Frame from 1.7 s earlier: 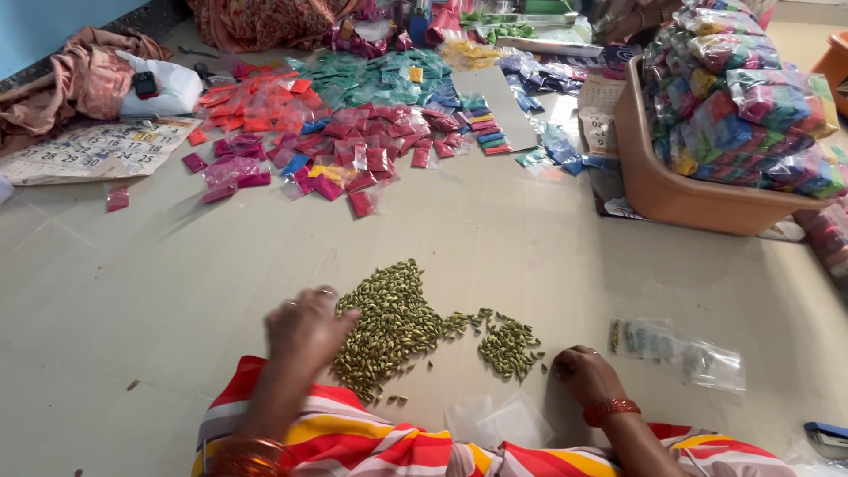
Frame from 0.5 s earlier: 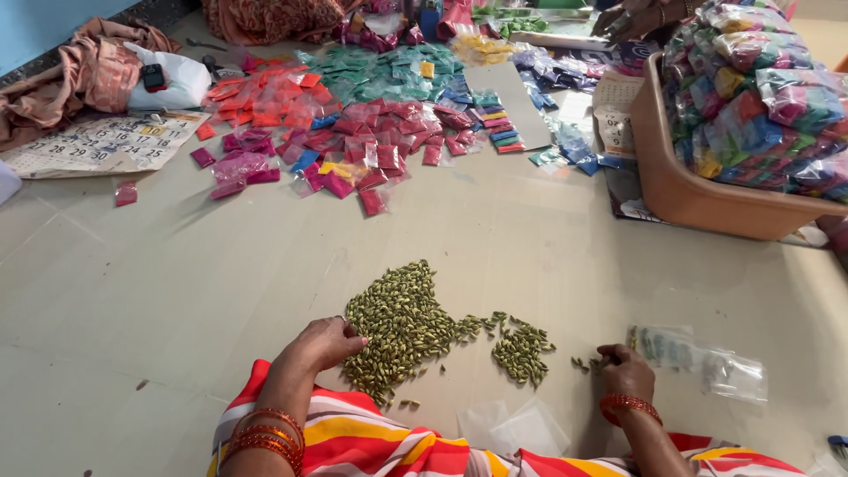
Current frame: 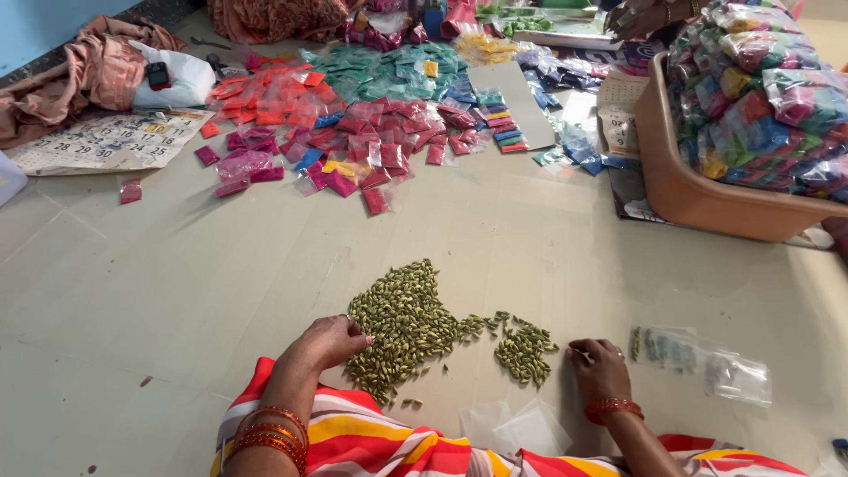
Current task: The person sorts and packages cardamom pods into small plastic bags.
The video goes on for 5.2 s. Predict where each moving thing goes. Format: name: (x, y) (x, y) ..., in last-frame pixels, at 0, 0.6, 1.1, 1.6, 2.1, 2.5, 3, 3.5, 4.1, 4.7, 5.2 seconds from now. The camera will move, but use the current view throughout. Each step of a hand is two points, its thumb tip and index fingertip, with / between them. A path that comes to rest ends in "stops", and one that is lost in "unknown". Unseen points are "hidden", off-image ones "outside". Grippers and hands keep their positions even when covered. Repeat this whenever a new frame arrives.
small heap of green cardamom pods: (525, 351) (525, 351) (525, 351) (525, 351) (525, 351) (517, 352) (431, 337) hidden hidden hidden hidden
small portion of cardamom pods: (583, 358) (582, 364) (582, 364) (582, 357) (586, 299) stops
right hand: (573, 350)/(573, 346) (630, 363)/(630, 356) (594, 392)/(601, 391) (567, 361)/(579, 348) (573, 296)/(578, 295) (530, 336)/(539, 315) (428, 327)/(456, 304) (499, 339)/(494, 334) (572, 356)/(566, 349) (570, 349)/(564, 342) (548, 351)/(546, 346)

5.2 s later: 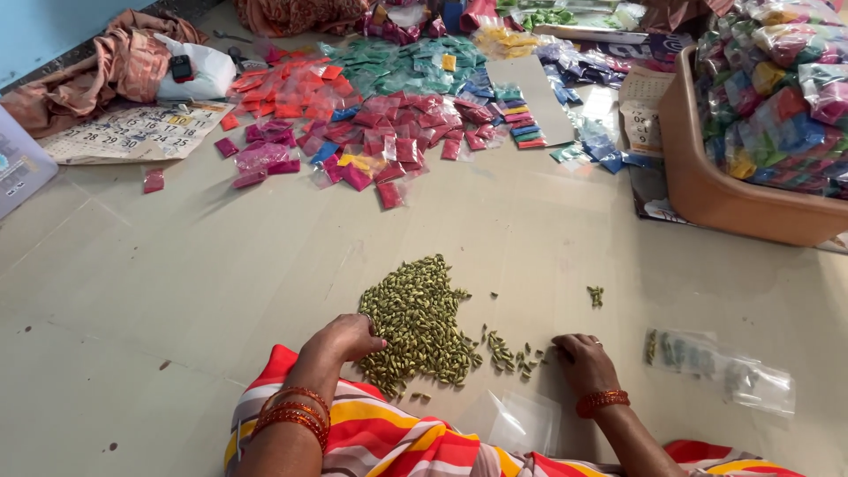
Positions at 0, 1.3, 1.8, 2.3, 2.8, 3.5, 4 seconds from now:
small portion of cardamom pods: hidden (591, 348) (591, 348) (602, 349) (558, 291) (542, 282) (542, 282)
right hand: (559, 350)/(556, 345) (522, 352)/(521, 348) (532, 346)/(533, 340) (592, 358)/(605, 337) (545, 293)/(558, 289) (521, 355)/(503, 336) (450, 368)/(460, 335)

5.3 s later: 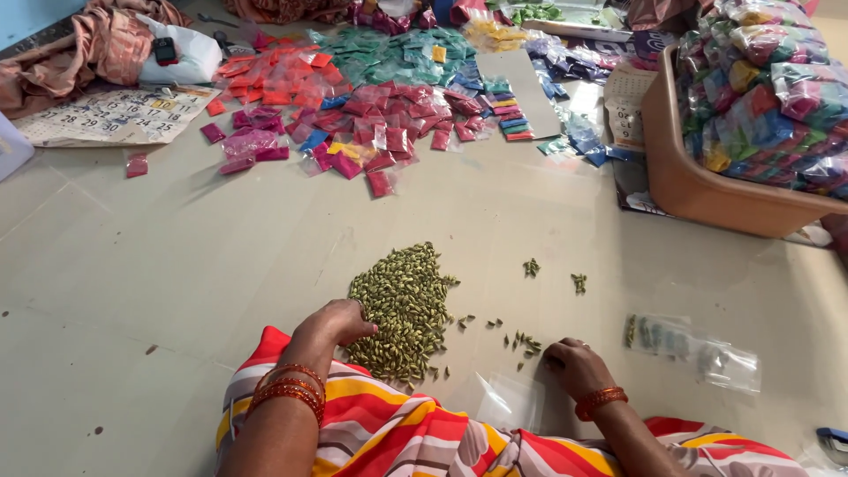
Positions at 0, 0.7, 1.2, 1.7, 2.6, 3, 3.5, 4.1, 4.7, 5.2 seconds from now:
small portion of cardamom pods: hidden hidden hidden hidden hidden hidden (562, 337) (500, 253) (491, 255) (491, 255)
left hand: (375, 331)/(349, 337) (378, 335)/(360, 337) (378, 335)/(362, 335) (380, 336)/(365, 335) (386, 332)/(371, 329) (389, 330)/(377, 327) (394, 326)/(381, 323) (396, 323)/(386, 319) (394, 327)/(381, 324) (386, 333)/(367, 329)
right hand: (548, 362)/(546, 355) (543, 349)/(546, 340) (589, 345)/(581, 337) (553, 342)/(546, 339) (587, 357)/(592, 330) (582, 362)/(561, 338) (551, 344)/(562, 334) (489, 261)/(499, 257) (490, 317)/(486, 313) (548, 334)/(540, 322)

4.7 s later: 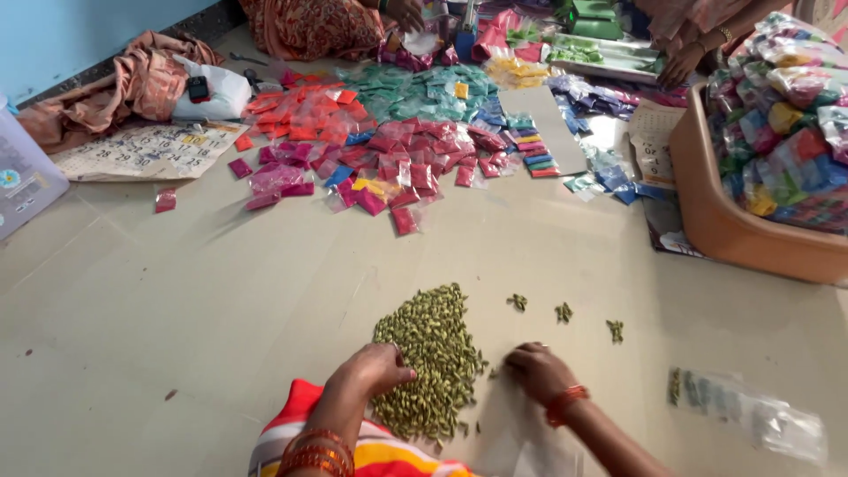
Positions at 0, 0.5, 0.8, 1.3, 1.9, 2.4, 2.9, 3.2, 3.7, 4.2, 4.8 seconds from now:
left hand: (413, 372)/(397, 367) (403, 377)/(383, 371) (396, 377)/(370, 380) (395, 377)/(372, 379) (397, 376)/(377, 377) (397, 374)/(378, 373) stops
right hand: (512, 361)/(507, 355) (575, 381)/(565, 367) (584, 382)/(571, 368) (590, 382)/(586, 372) (606, 370)/(601, 363) (557, 394)/(549, 387) (552, 408)/(545, 398) (599, 381)/(584, 374) (555, 377)/(547, 372) (582, 388)/(577, 386) (564, 391)/(556, 385)

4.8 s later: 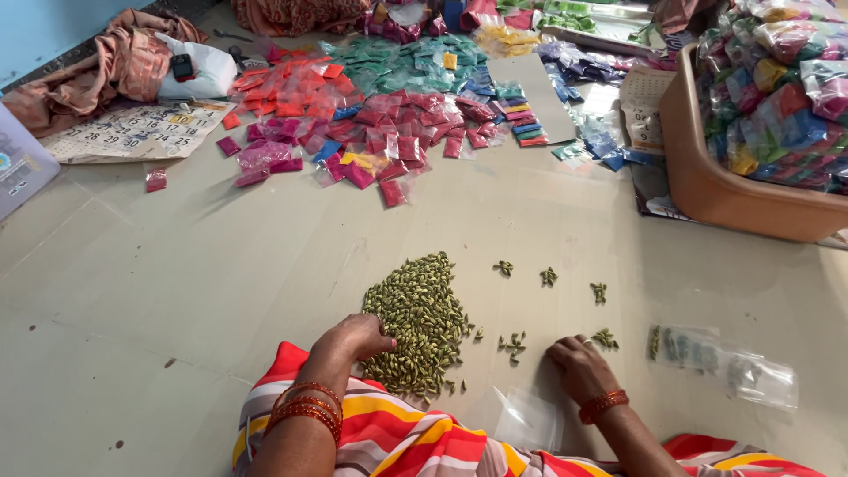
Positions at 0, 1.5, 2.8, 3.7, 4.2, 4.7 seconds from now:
small portion of cardamom pods: hidden (567, 355) (550, 313) stops
right hand: (552, 358)/(545, 352) (556, 361)/(572, 346) (525, 352)/(510, 336) (520, 343)/(507, 331) (563, 351)/(554, 344) (582, 357)/(575, 345)

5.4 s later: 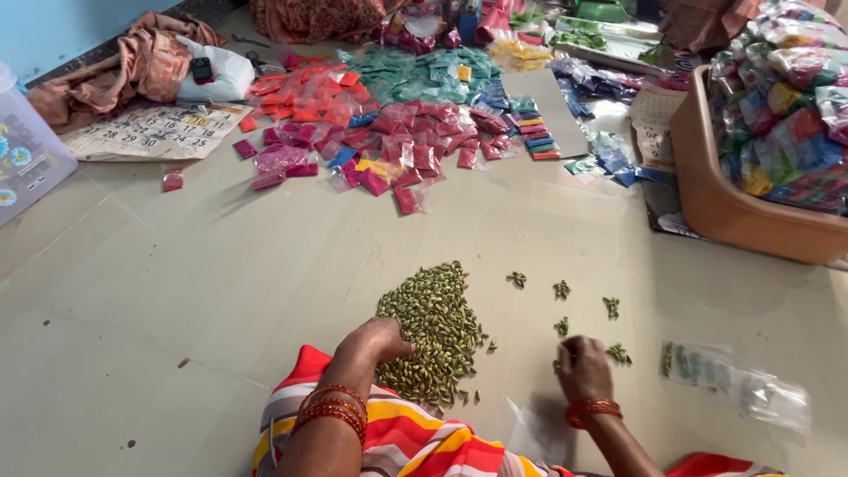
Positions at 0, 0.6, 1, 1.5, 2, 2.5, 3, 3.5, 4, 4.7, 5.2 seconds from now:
large heap of green cardamom pods: (429, 333) (429, 333) (429, 333) (429, 333) (429, 333) (429, 328) (423, 326) (403, 333) (394, 330) stops
small portion of cardamom pods: (560, 366) (560, 366) (560, 366) (573, 368) (537, 333) (523, 313) stops
left hand: (414, 349)/(392, 346) (415, 349)/(393, 345) (413, 351)/(391, 346) (414, 352)/(391, 348) (418, 353)/(398, 347) (422, 350)/(403, 350) (422, 339)/(405, 341) (395, 322)/(389, 325) (398, 326)/(388, 328) (399, 331)/(385, 330) (389, 334)/(380, 332)
right hand: (558, 350)/(564, 349) (521, 344)/(515, 343) (513, 346)/(508, 345) (575, 375)/(579, 356) (521, 334)/(532, 326) (462, 268)/(468, 263) (445, 296)/(436, 282) (422, 325)/(424, 306) (418, 393)/(435, 362) (548, 361)/(538, 344) (538, 417)/(536, 412)

